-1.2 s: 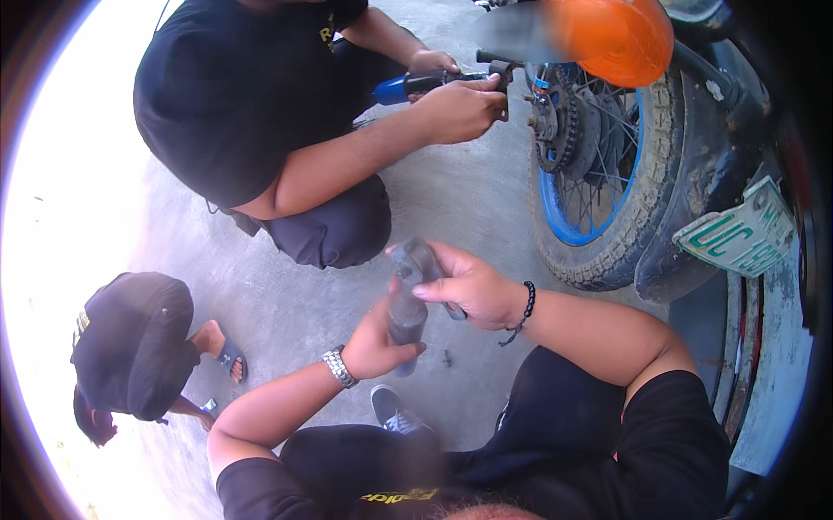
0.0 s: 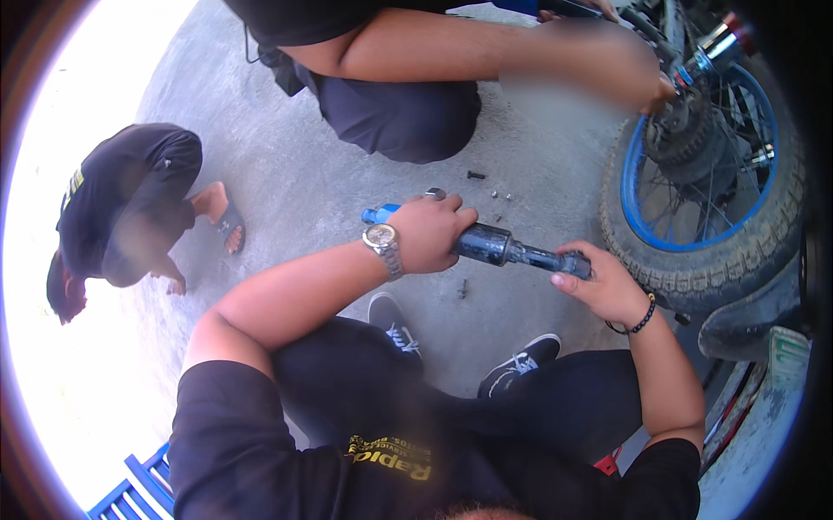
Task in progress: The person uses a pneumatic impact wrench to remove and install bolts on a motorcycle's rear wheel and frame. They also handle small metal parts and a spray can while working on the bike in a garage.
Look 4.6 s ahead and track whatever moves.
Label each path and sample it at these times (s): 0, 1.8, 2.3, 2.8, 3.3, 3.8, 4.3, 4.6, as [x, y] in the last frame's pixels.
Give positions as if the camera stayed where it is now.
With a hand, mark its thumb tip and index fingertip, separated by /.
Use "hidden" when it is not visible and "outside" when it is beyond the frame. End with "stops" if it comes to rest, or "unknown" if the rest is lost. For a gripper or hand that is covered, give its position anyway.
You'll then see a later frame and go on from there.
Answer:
blue and black shock absorber: [476, 242] [548, 245] [543, 246] [549, 243] [560, 240] [561, 240] [561, 233] [575, 252]
steel flange bolt: [462, 289] [462, 289] [533, 319] [563, 311] [578, 311] [571, 293] [567, 285] [591, 290]
left hand: [449, 247]/[463, 226] [469, 272]/[444, 267] [529, 305]/[524, 306] [562, 305]/[555, 300] [574, 300]/[567, 295] [569, 273]/[559, 269] [565, 262]/[561, 256] [572, 254]/[581, 264]
right hand: [552, 284]/[557, 259] [575, 291]/[551, 296] [577, 288]/[539, 292] [587, 291]/[551, 292] [594, 303]/[574, 285] [581, 303]/[568, 265] [585, 286]/[570, 249] [588, 278]/[572, 247]

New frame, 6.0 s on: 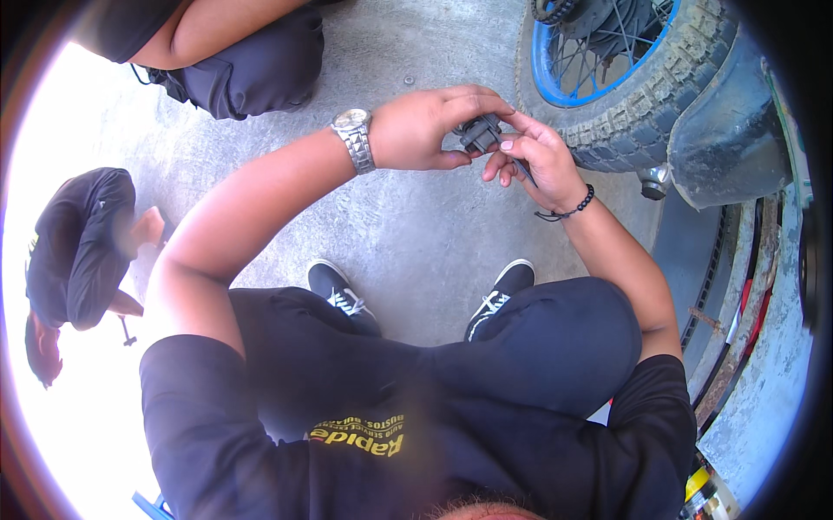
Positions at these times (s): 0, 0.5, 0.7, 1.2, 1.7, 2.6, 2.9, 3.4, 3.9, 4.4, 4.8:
blue and black shock absorber: [476, 130] [474, 132] [469, 131] [468, 132] [467, 157] [475, 173] [474, 163] [477, 167] [497, 181] [544, 207] [565, 229]
steel flange bolt: hidden hidden hidden [437, 130] [425, 138] [460, 190] [506, 198] [566, 196] hidden hidden hidden
left hand: [465, 156]/[512, 111] [470, 158]/[514, 98] [469, 159]/[514, 95] [445, 156]/[456, 103] [430, 147]/[439, 133] [461, 204]/[464, 188] [503, 202]/[487, 181] [472, 142]/[442, 147] [504, 147]/[476, 150] [580, 224]/[556, 203] [598, 273]/[620, 227]
right hand: [506, 143]/[483, 114] [503, 148]/[485, 110] [500, 154]/[483, 111] [509, 182]/[486, 130] [521, 230]/[497, 174] [509, 224]/[501, 215] [520, 202]/[508, 202] [556, 199]/[557, 193] [515, 235]/[540, 231] [549, 235]/[569, 236] [558, 240]/[573, 236]

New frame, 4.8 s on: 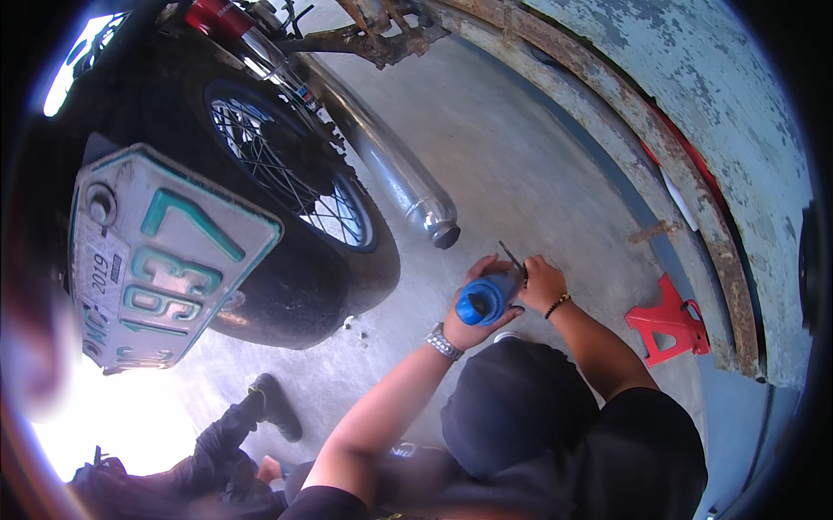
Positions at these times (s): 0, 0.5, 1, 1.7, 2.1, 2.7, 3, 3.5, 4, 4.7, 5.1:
blue and black shock absorber: [492, 291] [517, 253] [539, 239] [462, 94] [379, 42] [328, 57] [346, 80] [460, 55] [494, 87] [569, 180] [565, 168]
left hand: [519, 315]/[498, 261] [544, 282]/[509, 227] [564, 288]/[510, 195] [503, 287]/[403, 176] [420, 394]/[416, 358] [257, 394]/[216, 374] [233, 447]/[214, 428] [391, 400]/[378, 361] [406, 459]/[432, 419] [418, 464]/[412, 449] outside
right hand: [520, 285]/[529, 267] [503, 302]/[512, 274] [534, 261]/[535, 249] [433, 145]/[435, 92] [349, 91]/[361, 57] [327, 99]/[346, 77] [352, 127]/[375, 106] [444, 102]/[472, 93] [493, 114]/[504, 98] [559, 245]/[590, 224] [545, 251]/[599, 206]

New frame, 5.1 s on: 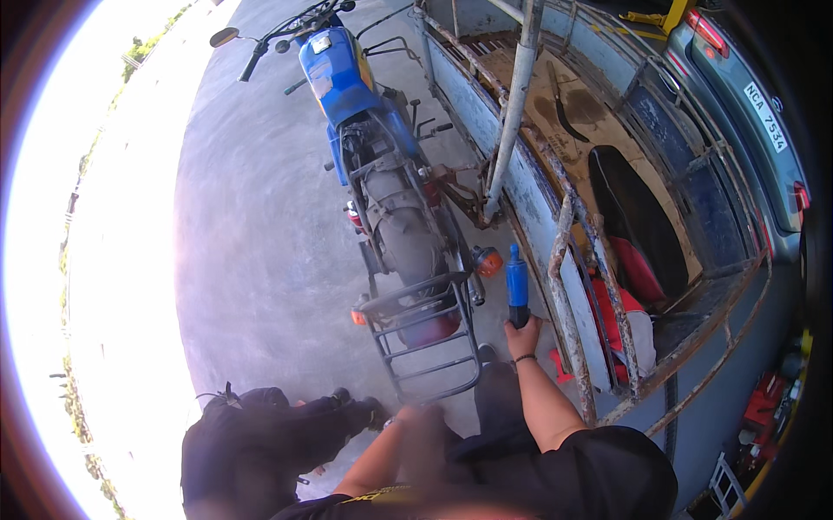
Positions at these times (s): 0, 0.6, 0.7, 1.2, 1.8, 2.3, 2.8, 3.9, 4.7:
blue and black shock absorber: [518, 304] [497, 267] [494, 265] [481, 252] [477, 243] [474, 258] [465, 248] [473, 246] [477, 245]
steel flange bolt: hidden hidden hidden [501, 249] [476, 215] [446, 177] [434, 155] hidden hidden
left hand: [439, 413]/[431, 409] [408, 407]/[403, 405] [373, 390]/[367, 388] [430, 231]/[441, 215] [510, 249]/[510, 251] [440, 184]/[441, 177] [423, 161]/[425, 155] [457, 184]/[457, 181] [461, 189]/[455, 181]
right hand: [507, 322]/[523, 314] [490, 302]/[506, 292] [486, 294]/[501, 283] [478, 266]/[491, 251] [517, 253]/[504, 245] [469, 268]/[480, 258] [459, 263]/[470, 250] [468, 257]/[478, 242] [468, 260]/[476, 245]

